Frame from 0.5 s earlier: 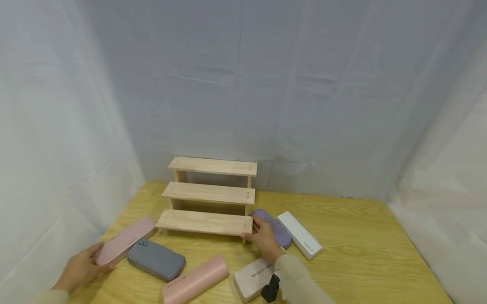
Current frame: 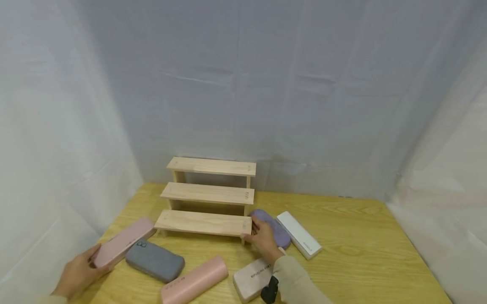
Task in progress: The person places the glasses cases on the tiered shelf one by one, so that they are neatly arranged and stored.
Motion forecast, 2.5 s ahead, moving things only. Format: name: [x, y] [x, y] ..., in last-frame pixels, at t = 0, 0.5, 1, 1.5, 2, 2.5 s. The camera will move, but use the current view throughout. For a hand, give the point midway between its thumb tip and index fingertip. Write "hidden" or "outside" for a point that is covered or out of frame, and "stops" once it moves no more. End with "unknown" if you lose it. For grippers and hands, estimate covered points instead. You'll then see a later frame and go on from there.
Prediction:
flat mauve-pink glasses case: [124, 242] [124, 243] [121, 238] [122, 220] [149, 191] [176, 171]
left hand: [106, 253] [105, 252] [100, 246] [101, 230] [129, 197] [155, 177]

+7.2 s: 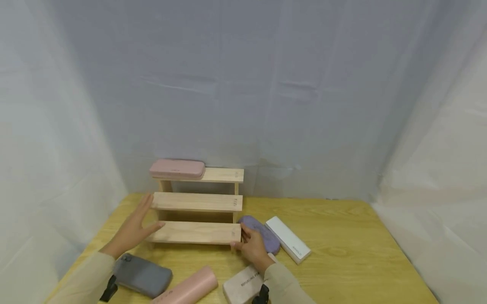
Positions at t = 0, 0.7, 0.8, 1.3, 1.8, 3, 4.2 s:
blue-gray glasses case: [142, 274] [142, 274] [139, 274] [140, 275] [143, 273] [145, 232] [170, 196]
left hand: [156, 206] [123, 259] [123, 261] [124, 261] [123, 265] [123, 227] [151, 193]

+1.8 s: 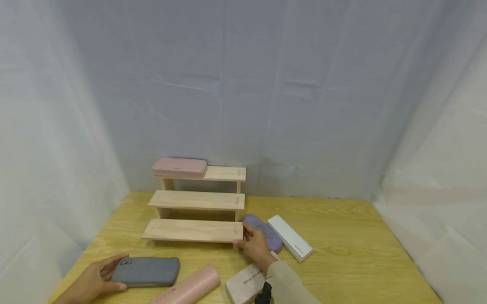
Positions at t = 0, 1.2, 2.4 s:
blue-gray glasses case: [146, 271] [147, 230] [172, 195]
left hand: [126, 263] [125, 225] [153, 192]

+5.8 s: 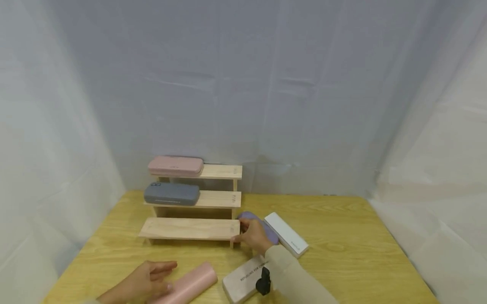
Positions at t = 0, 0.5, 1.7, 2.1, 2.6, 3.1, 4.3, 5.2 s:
rounded salmon-pink glasses case: [185, 287] [185, 287] [180, 283] [180, 284] [179, 283] [174, 264] [166, 229] [166, 227]
left hand: [170, 269] [172, 282] [160, 280] [159, 281] [159, 279] [154, 261] [147, 227] [145, 223]

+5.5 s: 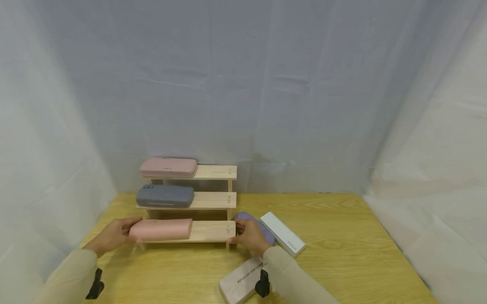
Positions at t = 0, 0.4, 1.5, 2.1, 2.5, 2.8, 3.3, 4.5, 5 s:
right hand: [226, 227] [226, 227] [226, 227] [226, 227] [226, 227] [226, 228] [226, 227] [258, 257] [260, 261]

